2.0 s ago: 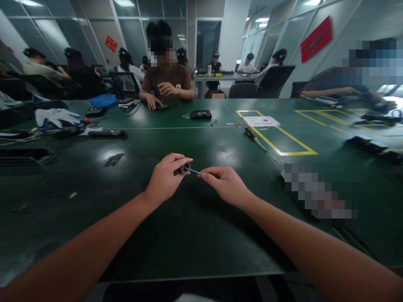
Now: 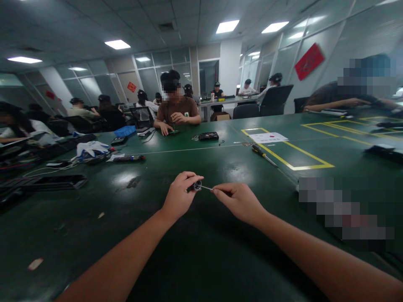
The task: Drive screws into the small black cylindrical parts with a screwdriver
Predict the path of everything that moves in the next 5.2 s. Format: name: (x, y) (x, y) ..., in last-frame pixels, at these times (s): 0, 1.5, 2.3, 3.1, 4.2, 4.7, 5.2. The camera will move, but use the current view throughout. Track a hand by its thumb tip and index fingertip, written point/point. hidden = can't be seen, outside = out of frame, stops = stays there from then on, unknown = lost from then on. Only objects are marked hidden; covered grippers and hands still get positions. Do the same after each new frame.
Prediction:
small amber-handled screwdriver: (215, 190) (217, 190) (218, 191) (223, 185) (220, 193) (221, 190) (223, 187)
right hand: (215, 190)/(212, 199) (216, 190)/(213, 196) (216, 193)/(216, 192) (219, 187)/(214, 187) (217, 194)/(212, 193) (218, 194)/(212, 194) (219, 189)/(213, 187)

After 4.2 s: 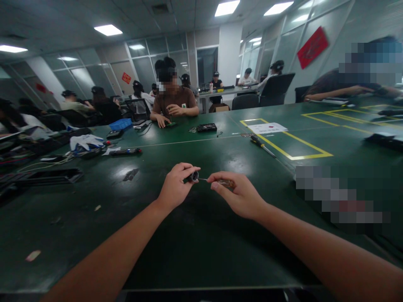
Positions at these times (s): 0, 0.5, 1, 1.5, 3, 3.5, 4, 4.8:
left hand: (195, 178)/(200, 168) (196, 178)/(200, 168) (198, 181)/(202, 171) (197, 180)/(201, 169) (196, 179)/(198, 164) (197, 181)/(199, 173) (198, 183)/(205, 177) (197, 182)/(200, 172)

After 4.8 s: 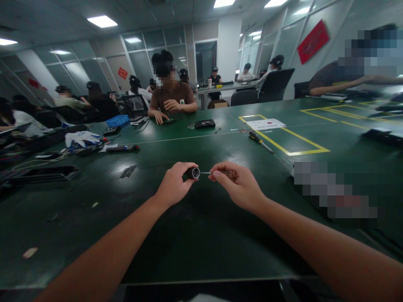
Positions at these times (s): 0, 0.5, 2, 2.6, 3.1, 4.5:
black cylindrical part with silver rim: (194, 173) (190, 170) (188, 169) (189, 171) (181, 166) (190, 172)
small amber-handled screwdriver: (217, 174) (212, 178) (207, 180) (207, 183) (219, 163) (212, 171)
left hand: (194, 177)/(197, 167) (191, 174)/(193, 164) (189, 171)/(189, 166) (193, 174)/(191, 167) (193, 168)/(187, 162) (196, 176)/(197, 164)
right hand: (213, 172)/(209, 172) (211, 177)/(204, 177) (207, 180)/(203, 185) (205, 182)/(201, 187) (212, 169)/(214, 166) (208, 170)/(206, 172)

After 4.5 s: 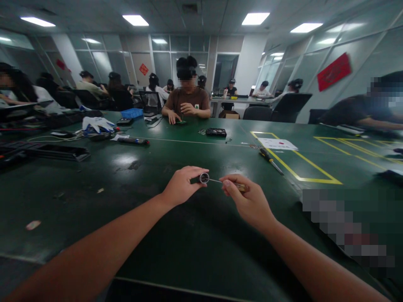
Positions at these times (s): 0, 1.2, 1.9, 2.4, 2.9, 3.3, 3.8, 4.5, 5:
right hand: (224, 181)/(220, 182) (227, 181)/(227, 183) (227, 178)/(227, 179) (229, 179)/(229, 180) (226, 180)/(227, 181) (234, 169)/(232, 177) (228, 178)/(228, 180) stops

